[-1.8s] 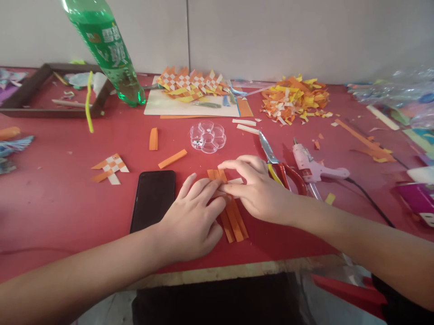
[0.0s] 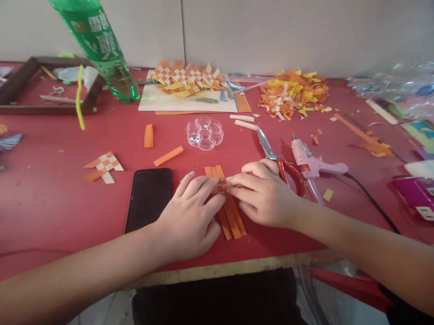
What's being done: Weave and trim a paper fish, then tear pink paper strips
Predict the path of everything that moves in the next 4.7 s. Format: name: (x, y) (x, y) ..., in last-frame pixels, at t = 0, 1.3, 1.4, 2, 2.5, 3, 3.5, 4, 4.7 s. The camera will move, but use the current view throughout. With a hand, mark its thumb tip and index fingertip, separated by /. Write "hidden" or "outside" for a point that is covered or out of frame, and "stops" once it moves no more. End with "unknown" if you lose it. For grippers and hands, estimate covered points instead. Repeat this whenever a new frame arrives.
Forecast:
orange and cream paper weave with long loose strips: (225, 193) (227, 193) (228, 193) (228, 193) (226, 190) (225, 189) (224, 192) (222, 203) (239, 182)
left hand: (214, 216)/(223, 198) (215, 220)/(227, 195) (215, 219)/(228, 191) (219, 217)/(228, 189) (220, 224)/(237, 195) (221, 227)/(238, 201) (203, 194)/(222, 187) (190, 172)/(199, 171) (215, 200)/(221, 172)
right hand: (238, 192)/(229, 192) (244, 186)/(229, 187) (244, 186)/(230, 188) (273, 186)/(257, 186) (254, 183)/(245, 178) (235, 172)/(240, 181) (294, 130)/(297, 110) (236, 211)/(211, 198) (240, 185)/(231, 186)

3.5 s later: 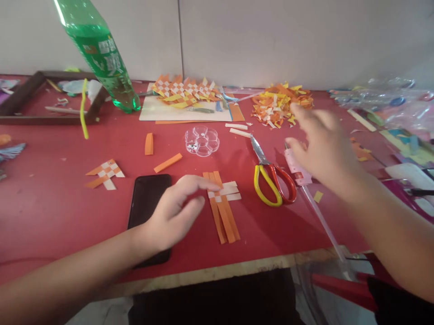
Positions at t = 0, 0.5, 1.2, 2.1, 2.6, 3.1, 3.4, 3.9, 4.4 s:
orange and cream paper weave with long loose strips: (221, 196) (219, 206) (233, 186) (226, 189) (220, 194) (220, 193) (219, 194) (220, 197) (214, 200)
left hand: (202, 198)/(219, 191) (189, 178)/(197, 177) (213, 203)/(218, 177) (221, 194)/(212, 193) (211, 198)/(218, 208) (215, 197)/(210, 169) (212, 191)/(210, 170) (214, 195)/(215, 180) (214, 191)/(212, 193)
right hand: (283, 138)/(284, 121) (233, 215)/(209, 203) (235, 189)/(227, 190) (228, 188)/(230, 180) (281, 200)/(268, 180) (234, 194)/(231, 182) (233, 193)/(231, 183) (234, 195)/(227, 185) (232, 201)/(230, 187)

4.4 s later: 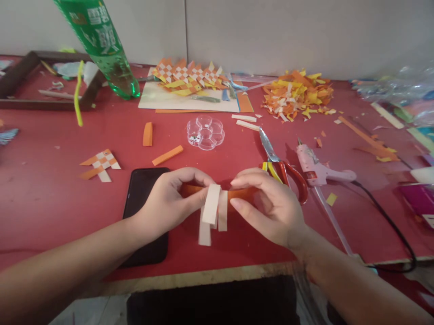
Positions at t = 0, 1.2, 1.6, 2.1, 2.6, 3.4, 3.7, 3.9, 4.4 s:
orange and cream paper weave with long loose strips: (216, 200) (215, 198) (216, 188) (218, 188) (224, 194) (221, 177) (220, 178) (217, 184) (218, 186)
left hand: (216, 189)/(214, 191) (215, 182)/(211, 183) (206, 169)/(200, 172) (208, 174)/(204, 171) (213, 182)/(209, 175) (207, 164)/(202, 164) (205, 179)/(203, 170) (200, 184)/(206, 182) (207, 190)/(216, 187)
right hand: (236, 200)/(234, 185) (225, 221)/(213, 224) (231, 215)/(234, 201) (238, 191)/(241, 175) (239, 186)/(238, 177) (222, 195)/(233, 170) (233, 187)/(243, 167) (245, 184)/(253, 173) (234, 186)/(224, 184)

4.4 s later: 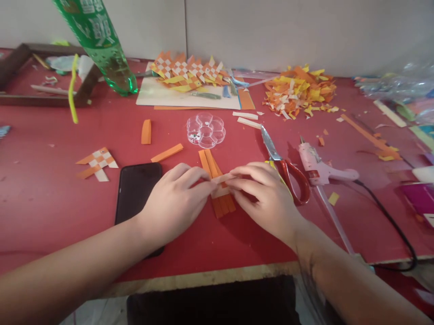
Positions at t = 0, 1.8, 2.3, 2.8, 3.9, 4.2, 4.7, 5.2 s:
pink hot glue gun: (318, 168) (335, 156) (328, 173) (269, 191) (266, 191) (269, 196) (276, 200) (277, 203)
orange and cream paper weave with long loose strips: (218, 185) (223, 192) (228, 189) (222, 188) stops
left hand: (207, 189)/(216, 187) (231, 238)/(225, 211) (226, 239)/(228, 205) (231, 251)/(224, 206) (234, 264)/(225, 203) (236, 267)/(224, 205) stops
right hand: (235, 185)/(224, 183) (327, 161)/(329, 157) (306, 177)/(305, 183) (279, 202)/(283, 208) (279, 198)/(290, 204) (280, 202)/(293, 210) (283, 205)/(299, 214) (287, 209)/(301, 218)

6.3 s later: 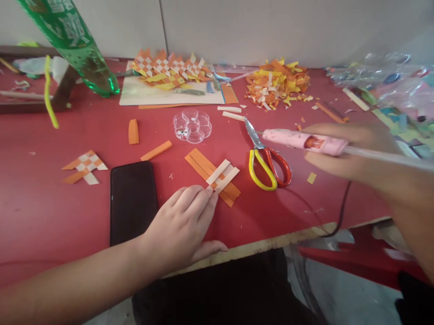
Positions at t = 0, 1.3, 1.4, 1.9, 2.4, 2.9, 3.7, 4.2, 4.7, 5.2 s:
left hand: (228, 249)/(215, 194) (227, 250)/(216, 197) (227, 250)/(216, 196) (228, 250)/(216, 197) (228, 251)/(215, 198) (229, 250)/(216, 197) (228, 249)/(216, 196) (226, 239)/(215, 198) (211, 217)/(212, 193) (215, 218)/(213, 190)
right hand: (309, 148)/(297, 141) (199, 171)/(195, 159) (199, 170)/(189, 154) (207, 168)/(197, 167) (214, 169)/(204, 157) (218, 180)/(210, 183) (223, 184)/(212, 188) (224, 187)/(213, 191) (226, 191)/(217, 194) (223, 194)/(218, 196)

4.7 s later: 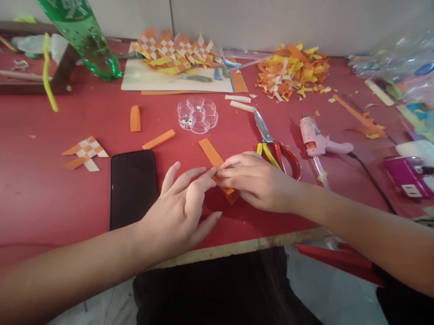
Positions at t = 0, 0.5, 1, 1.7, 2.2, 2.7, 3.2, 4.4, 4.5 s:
orange and cream paper weave with long loose strips: (219, 175) (222, 173) (222, 174) (224, 172) (225, 173) (222, 179) (224, 183) (217, 179) (210, 169)
left hand: (213, 211)/(215, 186) (217, 211)/(216, 183) (217, 207)/(218, 182) (225, 220)/(221, 186) (224, 218)/(223, 184) (208, 194)/(209, 173) (207, 186)/(202, 172) (209, 176)/(207, 161) (204, 164)/(201, 150)
right hand: (231, 184)/(221, 188) (227, 187)/(221, 190) (232, 192)/(222, 192) (245, 196)/(224, 195) (238, 169)/(228, 165) (228, 169)/(234, 171) (225, 173)/(232, 163) (334, 153)/(324, 136) (325, 151)/(315, 138)

